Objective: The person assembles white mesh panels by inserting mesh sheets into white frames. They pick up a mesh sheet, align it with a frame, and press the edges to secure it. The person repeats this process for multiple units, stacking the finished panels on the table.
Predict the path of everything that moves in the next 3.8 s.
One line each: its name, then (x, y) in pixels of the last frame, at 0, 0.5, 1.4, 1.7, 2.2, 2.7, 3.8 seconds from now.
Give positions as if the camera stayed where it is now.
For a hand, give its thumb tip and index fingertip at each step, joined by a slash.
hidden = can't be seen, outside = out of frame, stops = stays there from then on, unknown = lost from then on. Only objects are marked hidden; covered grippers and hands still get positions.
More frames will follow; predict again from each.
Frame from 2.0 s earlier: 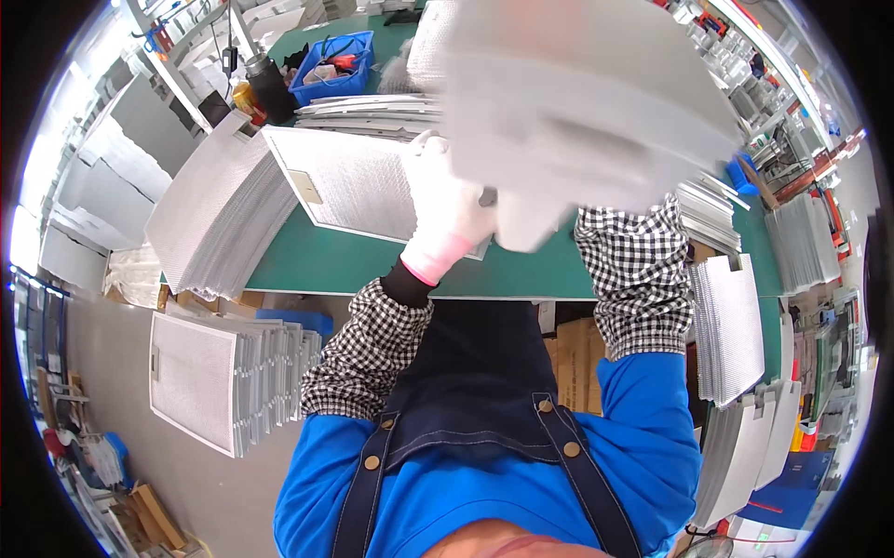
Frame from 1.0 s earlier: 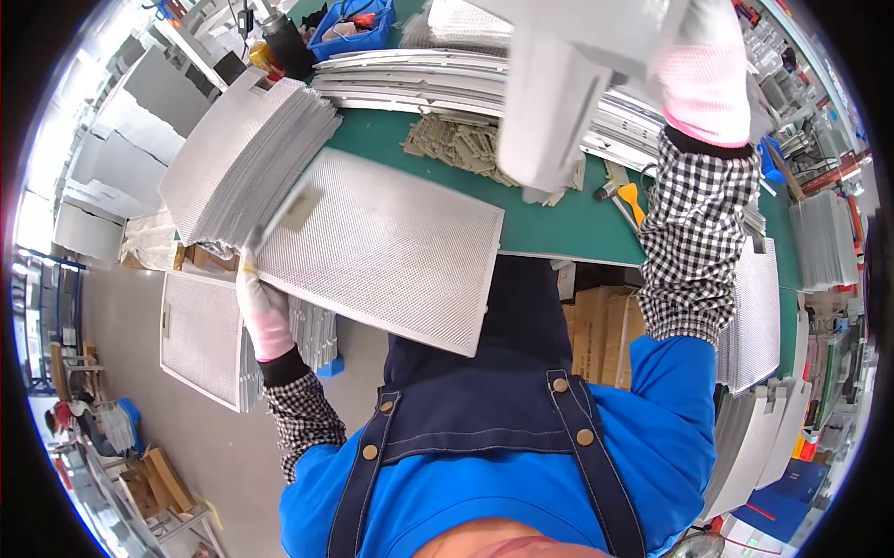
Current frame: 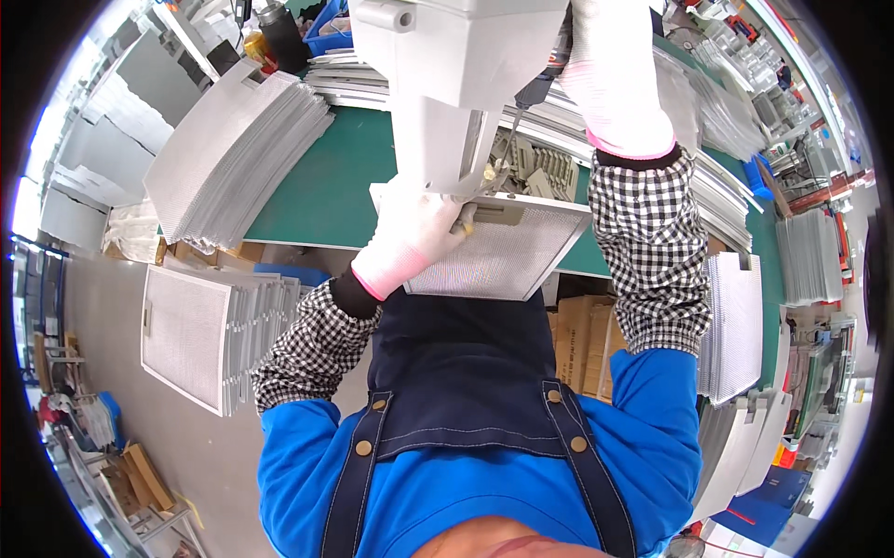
framed mesh filter panel: (482, 248) (485, 253) (478, 243) (430, 230) (132, 328) (182, 327) hidden
hanging power screwdriver with gray feeder: (461, 73) (464, 89) (489, 98) outside outside outside outside
left hand: (464, 207)/(476, 180) (478, 215)/(483, 186) (426, 203)/(401, 158) (332, 219)/(339, 222) (106, 384)/(105, 386) (130, 345)/(129, 358) unknown
right hand: outside outside outside (675, 7)/outside (665, 123)/(678, 111) (722, 106)/(724, 90) (710, 218)/(717, 201)

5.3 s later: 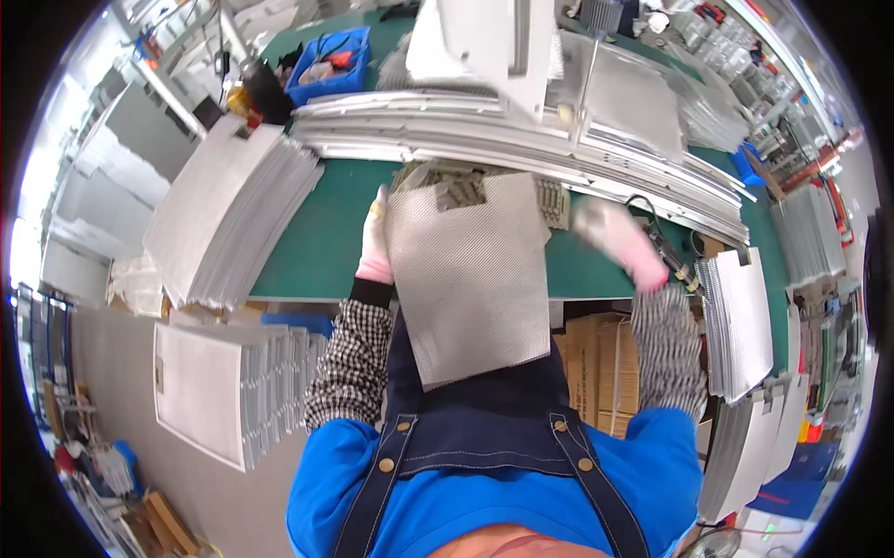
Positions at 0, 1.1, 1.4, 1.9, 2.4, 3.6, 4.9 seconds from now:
notched silver mesh sheet: hidden (465, 62) (466, 265) hidden hidden hidden hidden
thin translucent mesh sheet: hidden hidden hidden (627, 96) (627, 96) (477, 306) hidden
left hand: (381, 185)/(427, 175) (394, 199)/(428, 188) (380, 195)/(419, 188) (356, 196)/(420, 183) (367, 198)/(410, 187) (359, 194)/(421, 187) (356, 193)/(385, 192)
right hand: (572, 218)/(575, 209) (544, 75)/(543, 65) (538, 268)/(533, 255) (543, 292)/(537, 277) (652, 160)/(652, 157) (539, 303)/(535, 277) (730, 315)/(743, 301)

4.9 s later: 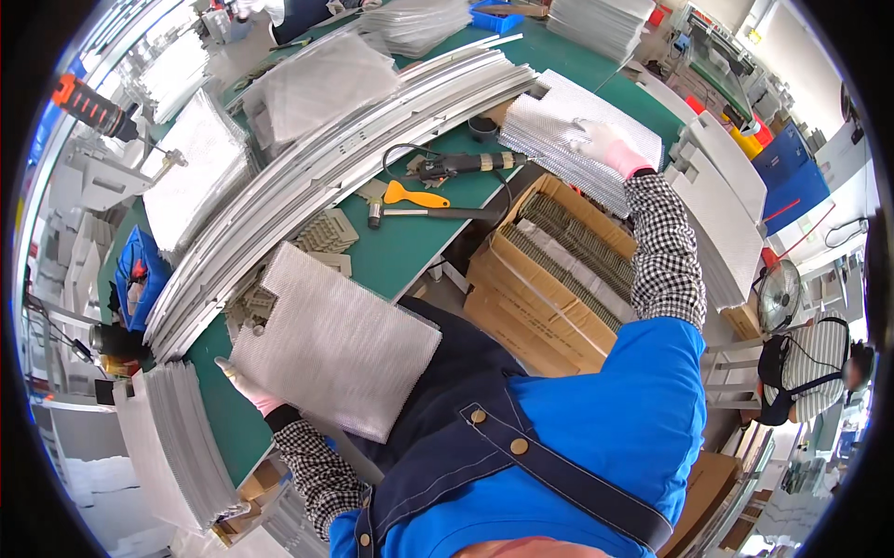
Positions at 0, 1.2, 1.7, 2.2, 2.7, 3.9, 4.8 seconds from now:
notched silver mesh sheet: (335, 342) (343, 349) (271, 362) (347, 342) (352, 379) (340, 367) (348, 361)
notched silver mesh sheet: (594, 128) (357, 347) hidden hidden hidden hidden hidden
left hand: (218, 358)/(238, 335) (217, 362)/(246, 310) (145, 405)/(153, 358) (240, 377)/(256, 343) (296, 463)/(304, 361) (257, 351)/(225, 319) (278, 339)/(261, 315)
right hand: (574, 142)/(576, 120) (367, 269)/(352, 258) (341, 325)/(328, 289) (419, 333)/(416, 318) (377, 240)/(366, 220) (303, 293)/(304, 289) (328, 284)/(297, 267)

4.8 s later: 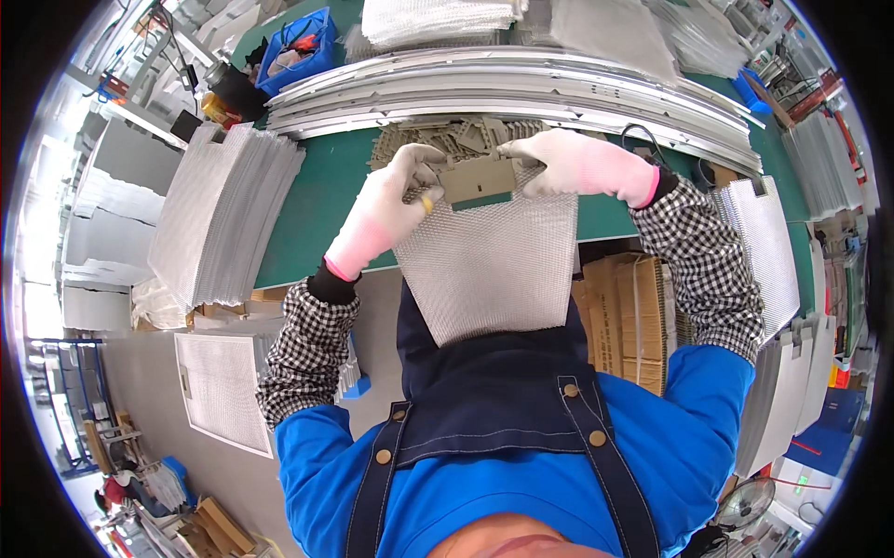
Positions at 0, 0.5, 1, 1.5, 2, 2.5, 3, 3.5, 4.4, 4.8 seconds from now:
notched silver mesh sheet: (489, 265) (488, 271) (498, 266) (491, 244) (490, 250) (492, 251) (498, 252) (501, 259) (498, 266) (495, 267)
beige plastic handle plate: (478, 180) (497, 200) (493, 191) (482, 180) (483, 179) (482, 180) (479, 187) (505, 196) (498, 211) (496, 213)
long white frame strip: hidden hidden hidden hidden hidden hidden (547, 65) (423, 130) (446, 200) (480, 197)
left hand: (440, 195)/(441, 163) (485, 221)/(492, 189) (457, 212)/(456, 172) (424, 185)/(427, 166) (416, 184)/(420, 168) (410, 186)/(416, 172) (401, 191)/(409, 179) (417, 197)/(432, 191) (440, 222)/(424, 186) (411, 225)/(393, 205)
right hand: (528, 188)/(503, 149) (526, 205)/(513, 184) (536, 191)/(528, 171) (534, 136)/(516, 110) (616, 105)/(617, 91) (606, 100)/(607, 92) (624, 79)/(621, 73) (625, 146)/(616, 130) (500, 211)/(488, 188) (585, 197)/(588, 184)

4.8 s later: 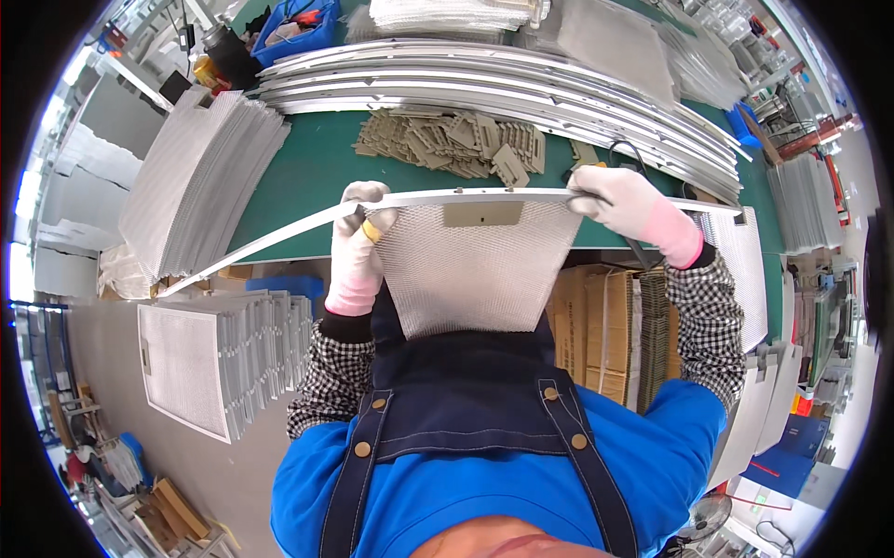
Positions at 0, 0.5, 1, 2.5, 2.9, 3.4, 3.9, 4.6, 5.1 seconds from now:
notched silver mesh sheet: (475, 268) (474, 274) (461, 255) (504, 176) (508, 191) (480, 188) (506, 310) (496, 298) (499, 302)
beige plastic handle plate: (482, 213) (465, 218) (437, 206) (560, 68) (546, 83) (589, 107) (624, 311) (605, 300) (607, 301)
long white frame strip: (468, 195) (464, 205) (455, 180) (551, 34) (541, 54) (595, 84) (636, 316) (617, 304) (618, 310)
left hand: (394, 216)/(377, 194) (416, 236)/(405, 211) (383, 200)/(370, 195) (408, 142)/(414, 138) (405, 192)/(413, 180) (405, 163)/(410, 148) (501, 229)/(499, 214) (414, 238)/(411, 220) (392, 238)/(393, 231)
right hand: (573, 208)/(576, 196) (550, 214)/(554, 198) (534, 218)/(534, 204) (607, 224)/(585, 210) (604, 232)/(586, 215) (556, 257)/(547, 238) (555, 233)/(554, 195) (463, 223)/(476, 211) (440, 233)/(466, 229)

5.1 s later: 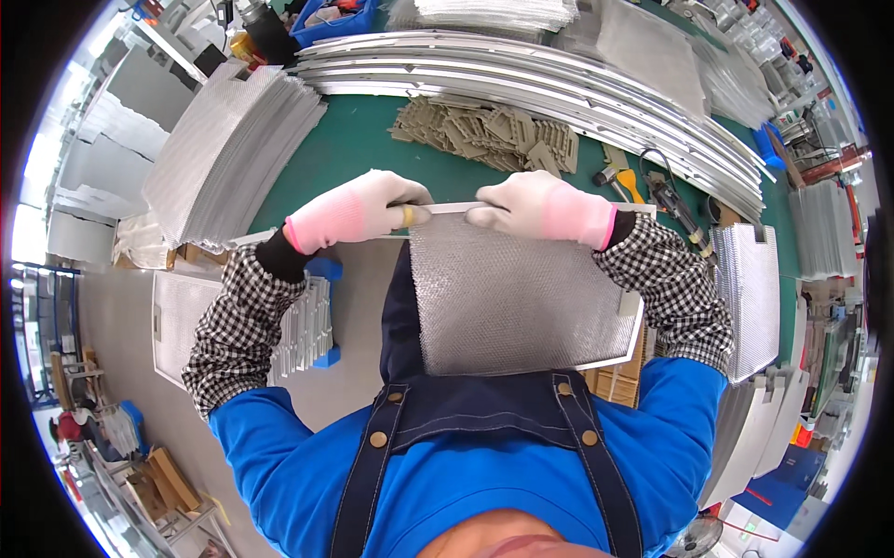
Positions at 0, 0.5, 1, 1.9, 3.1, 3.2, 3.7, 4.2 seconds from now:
notched silver mesh sheet: (524, 293) (482, 251) (497, 114) (449, 284) (475, 289) (477, 286) (490, 275) (504, 286)
beige plastic handle plate: (630, 300) (574, 202) (500, 233) (342, 303) (362, 287) (370, 277) (393, 249) hidden
long white frame strip: (640, 310) (587, 192) (328, 118) (327, 314) (350, 297) (356, 289) (377, 249) (399, 203)
left hand: (423, 219)/(425, 213) (371, 241)/(360, 241) (369, 215)/(378, 197) (412, 213)/(406, 202) (510, 224)/(519, 212) (506, 219)/(512, 205) (474, 192)/(477, 179) (588, 238)/(576, 225)
right hand: (472, 218)/(497, 218) (545, 351)/(536, 343) (642, 139)/(636, 106) (521, 211)/(516, 196) (559, 222)/(555, 224) (568, 219)/(565, 225) (601, 231)/(602, 239) (604, 241)/(601, 249)

